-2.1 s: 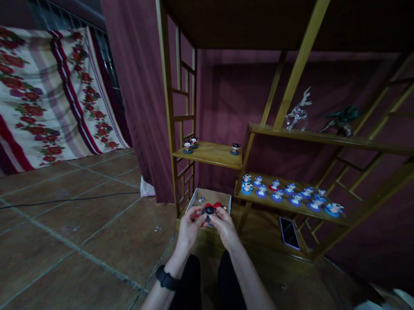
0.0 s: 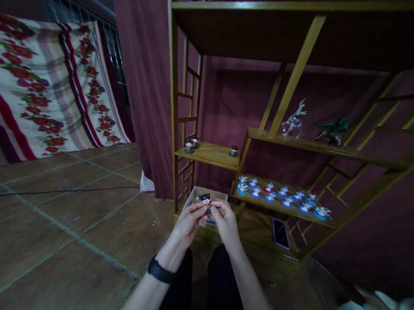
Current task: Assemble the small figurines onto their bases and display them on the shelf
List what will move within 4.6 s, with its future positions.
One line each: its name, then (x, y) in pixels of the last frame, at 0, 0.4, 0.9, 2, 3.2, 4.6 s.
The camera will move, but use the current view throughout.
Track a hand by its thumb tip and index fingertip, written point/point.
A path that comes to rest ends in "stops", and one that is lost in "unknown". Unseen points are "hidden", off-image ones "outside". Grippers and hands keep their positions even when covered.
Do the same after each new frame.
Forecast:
black-haired figurine on dark base: (206, 204) (209, 205) (210, 204) (209, 205) (210, 207) (205, 192)
left hand: (208, 209)/(207, 205) (211, 210)/(208, 205) (211, 207)/(211, 204) (209, 208)/(209, 205) (207, 212)/(205, 207) (204, 199)/(203, 193)
right hand: (213, 208)/(211, 205) (212, 209)/(212, 207) (216, 205)/(214, 205) (209, 207)/(211, 208) (209, 209)/(208, 204) (212, 196)/(210, 192)

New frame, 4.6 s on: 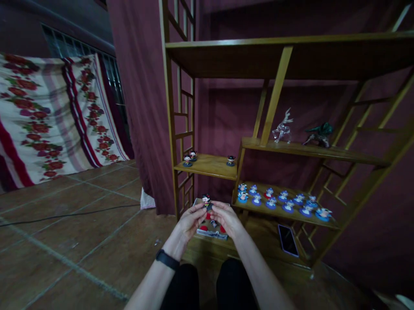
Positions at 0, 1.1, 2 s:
black-haired figurine on dark base: (206, 203) (212, 197) (219, 188)
left hand: (206, 211)/(204, 204) (219, 206)/(216, 198) (225, 196)/(224, 191)
right hand: (213, 208)/(211, 203) (221, 203)/(218, 197) (227, 196)/(226, 190)

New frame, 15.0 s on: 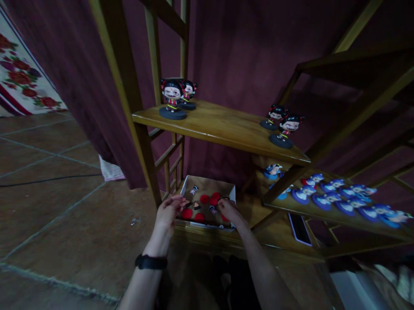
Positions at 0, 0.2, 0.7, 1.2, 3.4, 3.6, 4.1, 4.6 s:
small white figurine: (213, 209) hidden hidden hidden (188, 196) (194, 195) (211, 203) (222, 196)
left hand: (183, 200)/(183, 197) (200, 209)/(201, 205) (211, 217)/(215, 215) (213, 215)/(216, 210) (191, 199)/(189, 194) (199, 200)/(196, 197) (213, 207)/(210, 195) (210, 220)/(210, 216)

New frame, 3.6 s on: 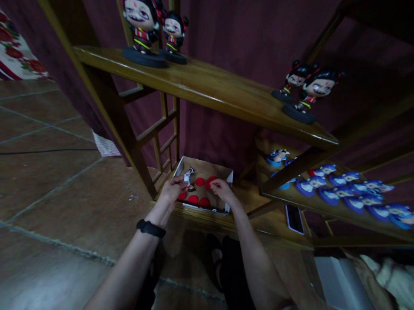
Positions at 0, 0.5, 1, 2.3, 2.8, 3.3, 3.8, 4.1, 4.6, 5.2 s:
small white figurine: (187, 177) (206, 186) (218, 180) (208, 179) (209, 179) (207, 181) (203, 183) (200, 181) (205, 179) (203, 180)
round red base: (193, 200) hidden hidden (201, 183) (202, 183) (201, 185) (198, 187) (197, 185) (203, 181) (199, 182)
left hand: (191, 183)/(188, 179) (206, 191)/(204, 179) (202, 203)/(203, 199) (202, 182)/(200, 180) (202, 182)/(201, 180) (201, 183)/(199, 182) (200, 185)/(199, 184) (198, 183)/(195, 182) (202, 180)/(201, 177) (200, 177)/(201, 179)
right hand: (211, 186)/(209, 186) (207, 185)/(207, 180) (217, 181)/(217, 176) (208, 183)/(207, 176) (208, 183)/(207, 176) (207, 185)/(204, 179) (205, 187)/(199, 183) (202, 186)/(200, 175) (205, 183)/(204, 176) (203, 184)/(204, 179)

